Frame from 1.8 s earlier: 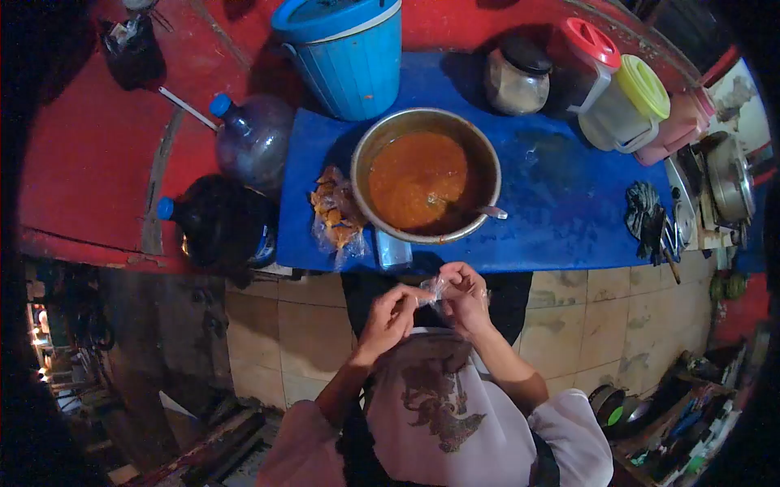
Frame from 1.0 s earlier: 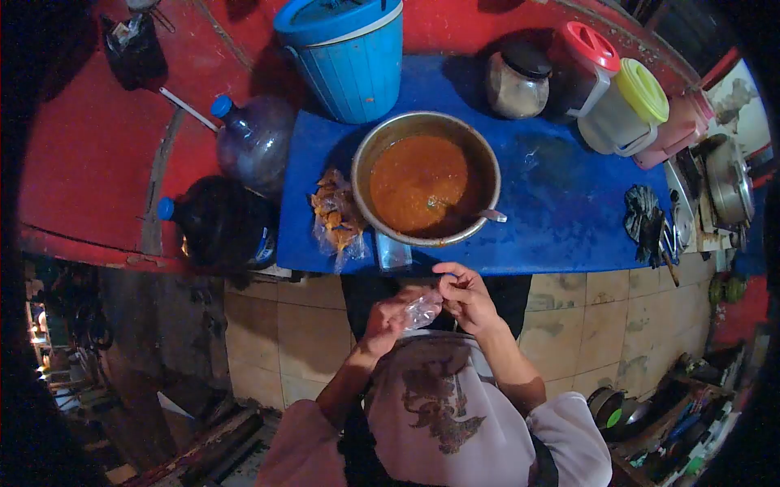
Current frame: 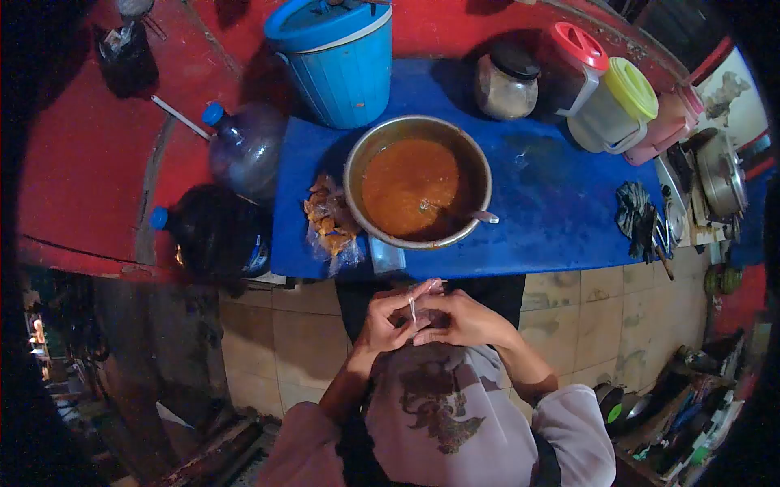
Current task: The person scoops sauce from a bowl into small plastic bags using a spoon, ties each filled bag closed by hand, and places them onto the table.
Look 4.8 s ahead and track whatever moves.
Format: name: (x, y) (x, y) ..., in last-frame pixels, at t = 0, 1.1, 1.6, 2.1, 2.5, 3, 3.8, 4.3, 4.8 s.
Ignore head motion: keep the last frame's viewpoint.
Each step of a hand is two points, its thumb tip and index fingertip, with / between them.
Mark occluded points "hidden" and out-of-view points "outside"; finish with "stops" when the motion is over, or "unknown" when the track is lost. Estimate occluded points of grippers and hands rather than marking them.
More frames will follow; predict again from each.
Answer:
metal spoon: (461, 213) (434, 186) (402, 244) (450, 218) stops
small clear plastic bag: (417, 307) (386, 244) (389, 230) (378, 242) (406, 262) (418, 288) (435, 261) (403, 300) (390, 281)
left hand: (425, 315)/(429, 278) (381, 241)/(379, 221) (401, 223)/(386, 205) (363, 238)/(364, 215) (407, 258)/(405, 251) (411, 288)/(408, 284) (417, 289)/(428, 295) (395, 295)/(414, 299) (414, 306)/(410, 293)
right hand: (417, 346)/(412, 313) (467, 139)/(467, 153) (425, 247)/(432, 248) (487, 211)/(487, 208) (425, 263)/(424, 268) (414, 291)/(414, 269) (464, 229)/(448, 215) (394, 352)/(398, 337) (433, 321)/(437, 309)

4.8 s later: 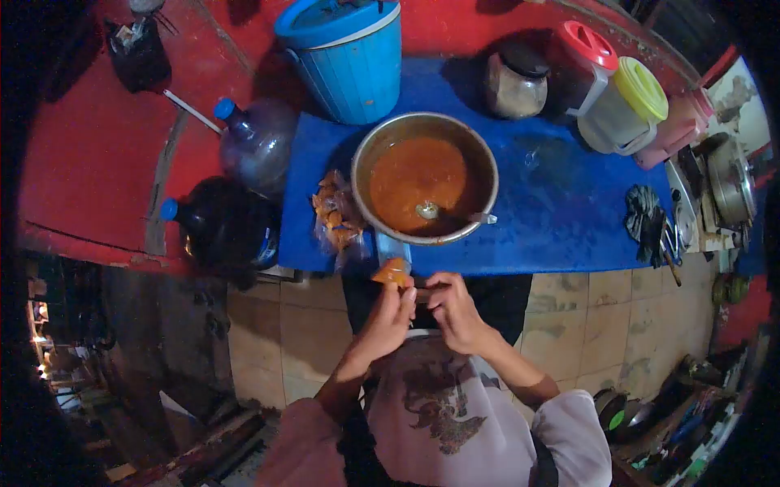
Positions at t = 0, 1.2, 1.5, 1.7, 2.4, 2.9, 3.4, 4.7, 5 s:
small clear plastic bag: (394, 275) (423, 294) (401, 303) (372, 268) hidden hidden hidden hidden hidden
small clear plastic bag: hidden hidden hidden hidden (394, 263) (401, 274) (414, 290) (397, 283) (396, 291)
left hand: (417, 301)/(413, 288) (422, 304)/(420, 289) (374, 296)/(375, 295) (335, 259)/(339, 263) (393, 273)/(390, 264) (391, 267)/(394, 256) (414, 289)/(410, 274) (361, 274)/(366, 284) (355, 275)/(361, 284)
right hand: (434, 316)/(438, 305) (425, 289)/(425, 294) (397, 303)/(402, 296) (395, 280)/(399, 265) (411, 289)/(401, 269) (409, 283)/(412, 276) (419, 269)/(420, 274) (434, 279)/(432, 272) (429, 286)/(429, 284)

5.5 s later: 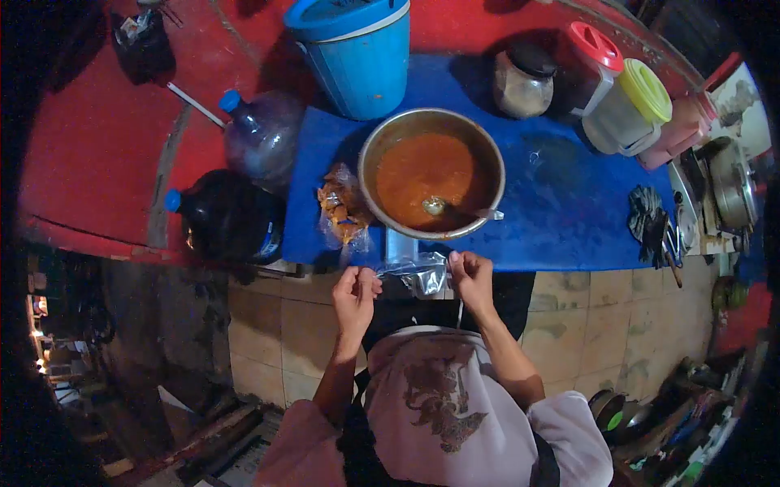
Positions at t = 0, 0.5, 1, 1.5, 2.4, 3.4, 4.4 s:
metal spoon: (464, 211) (464, 211) (464, 211) (464, 211) (464, 211) (464, 211) (439, 159)
small clear plastic bag: (414, 274) (421, 285) (436, 283) (431, 282) (420, 288) (414, 278) (392, 221)
left hand: (368, 269)/(373, 276) (426, 295)/(418, 289) (427, 296)/(429, 295) (419, 289)/(424, 294) (397, 297)/(417, 279) (431, 284)/(431, 257) (403, 216)/(386, 195)
right hand: (450, 255)/(450, 268) (426, 280)/(431, 285) (443, 280)/(451, 278) (437, 287)/(434, 290) (436, 269)/(448, 262) (425, 321)/(423, 294) (460, 113)/(461, 127)

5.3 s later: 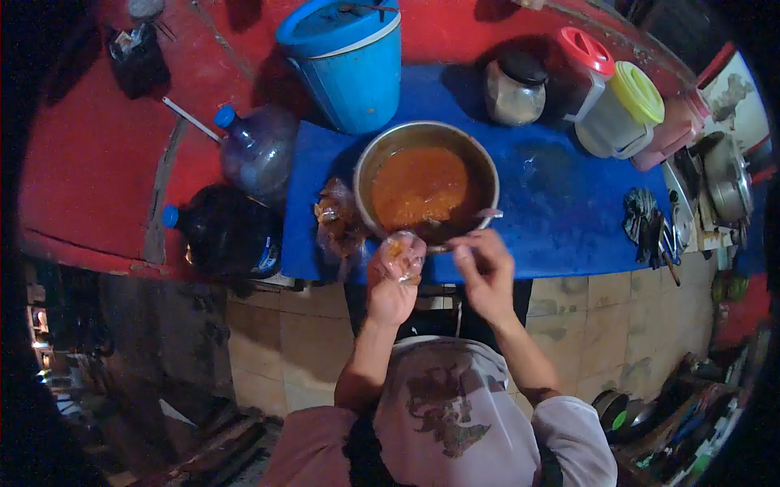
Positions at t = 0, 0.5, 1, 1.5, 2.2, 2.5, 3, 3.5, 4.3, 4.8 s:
small clear plastic bag: (401, 257) (417, 284) (427, 300) (432, 308) (394, 296) (421, 311) (397, 309) (347, 311) (317, 193) (307, 150)
left hand: (388, 266)/(397, 238) (425, 292)/(420, 289) (430, 304)/(435, 298) (421, 302)/(434, 298) (412, 312)/(409, 295) (412, 304)/(416, 295) (399, 307)/(396, 299) (342, 300)/(341, 294) (327, 186)/(328, 179) (304, 154)/(296, 139)
right hand: (455, 250)/(455, 245) (438, 268)/(441, 251) (431, 279)/(433, 278) (434, 297)/(433, 307) (422, 314)/(433, 314) (422, 280)/(417, 285) (407, 300)/(407, 297) (368, 308)/(372, 307) (437, 280)/(432, 260) (436, 269)/(432, 263)

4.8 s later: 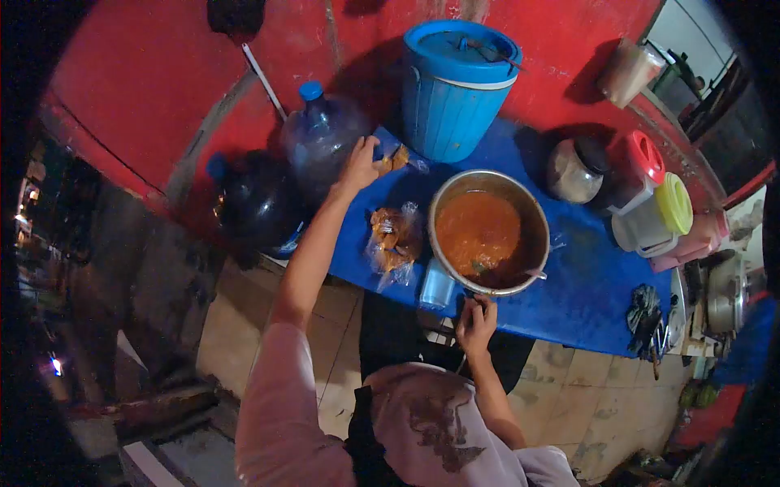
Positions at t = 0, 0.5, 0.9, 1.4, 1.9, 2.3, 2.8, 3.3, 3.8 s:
tied bag of sauce: (380, 219) (367, 222) (384, 177) (384, 172) hidden hidden hidden hidden hidden
tied bag of sauce: hidden hidden (391, 224) (394, 227) (391, 165) (399, 167) hidden hidden hidden
tied bag of sauce: hidden hidden hidden hidden (389, 246) (388, 243) (393, 186) (393, 179) hidden
tied bag of sauce: hidden hidden hidden hidden (398, 261) (398, 261) (398, 261) (392, 201) (397, 204)
left hand: (379, 160)/(378, 142) (375, 213)/(377, 202) (391, 172)/(400, 159) (405, 225)/(398, 219) (393, 163)/(393, 153) (388, 242)/(399, 228) (398, 190)/(403, 179) (396, 232)/(400, 219) (433, 310)/(436, 297)
right hand: (470, 308)/(469, 301) (471, 309)/(471, 302) (466, 314)/(470, 300) (464, 315)/(470, 301) (466, 313)/(469, 301) (465, 313)/(470, 302) (466, 311)/(470, 301) (465, 316)/(469, 302) (450, 312)/(449, 305)

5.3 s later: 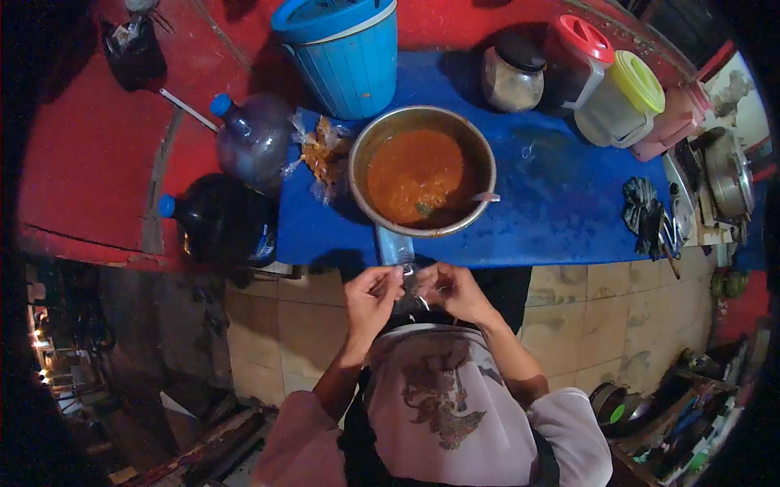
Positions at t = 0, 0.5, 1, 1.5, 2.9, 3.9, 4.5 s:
metal spoon: (459, 203) (459, 203) (459, 203) (459, 203) (458, 203) (416, 179) (466, 204)
small clear plastic bag: (414, 287) (421, 287) (424, 284) (441, 297) (397, 253) (396, 209) (385, 226)
left hand: (398, 274)/(397, 273) (382, 271)/(382, 273) (437, 302)/(430, 290) (430, 304)/(433, 306) (386, 267)/(395, 237) (409, 208)/(393, 183) (379, 230)/(374, 207)
right hand: (420, 287)/(424, 281) (449, 272)/(449, 276) (431, 293)/(437, 294) (449, 275)/(441, 271) (505, 194)/(514, 196) (432, 152)/(434, 156) (504, 204)/(509, 199)

